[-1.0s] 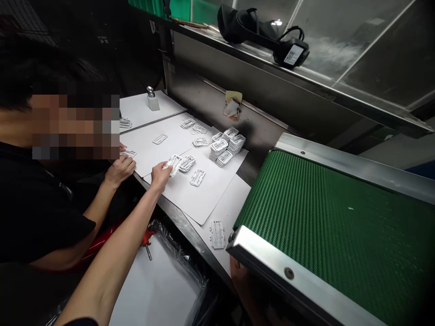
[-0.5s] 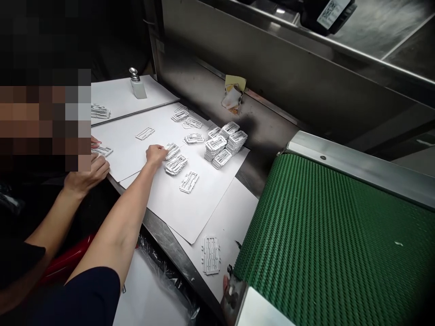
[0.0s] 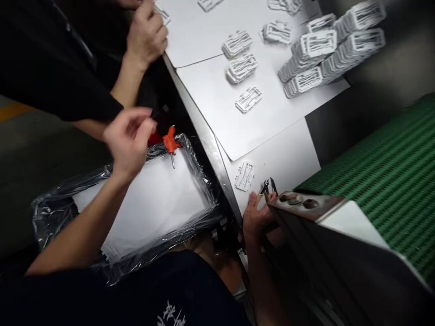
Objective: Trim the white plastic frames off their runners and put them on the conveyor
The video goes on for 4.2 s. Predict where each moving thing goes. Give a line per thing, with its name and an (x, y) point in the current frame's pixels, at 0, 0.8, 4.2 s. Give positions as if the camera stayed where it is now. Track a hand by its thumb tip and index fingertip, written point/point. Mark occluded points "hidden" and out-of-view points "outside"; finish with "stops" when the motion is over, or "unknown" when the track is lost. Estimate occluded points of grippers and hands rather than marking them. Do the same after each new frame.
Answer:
cutters with tan handles: (264, 193) (257, 199) (257, 199)
left hand: (152, 118)/(150, 109) (102, 214)/(85, 208) outside
right hand: (252, 193)/(268, 189) (148, 229)/(146, 220) unknown

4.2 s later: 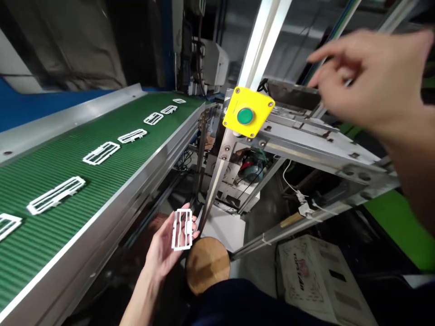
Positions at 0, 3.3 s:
left hand: (179, 216)/(189, 205) outside
right hand: (347, 67)/(324, 106) outside

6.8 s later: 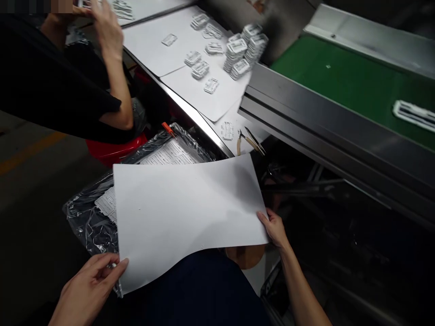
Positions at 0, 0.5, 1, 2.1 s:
white paper sheet: (190, 213) outside outside outside
white plastic frame: hidden hidden (200, 266) (188, 286)
right hand: (259, 212)/(257, 210) outside outside unknown

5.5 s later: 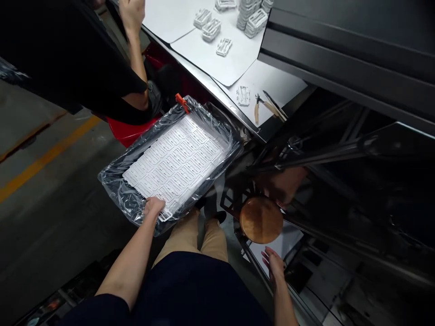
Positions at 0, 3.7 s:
left hand: (165, 199)/(159, 199) outside

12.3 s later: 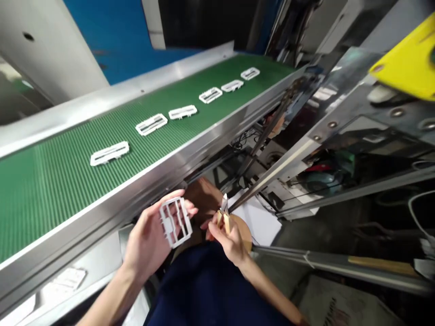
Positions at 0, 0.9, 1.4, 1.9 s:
cutters with tan handles: (224, 214) (224, 224) (228, 217) (225, 216)
white plastic frame: (176, 222) (198, 237) stops
left hand: (165, 206)/(183, 196) (186, 223)/(197, 211) stops
right hand: (211, 226)/(213, 229) (214, 237)/(214, 240) (217, 230)/(218, 229) (215, 229)/(216, 227)

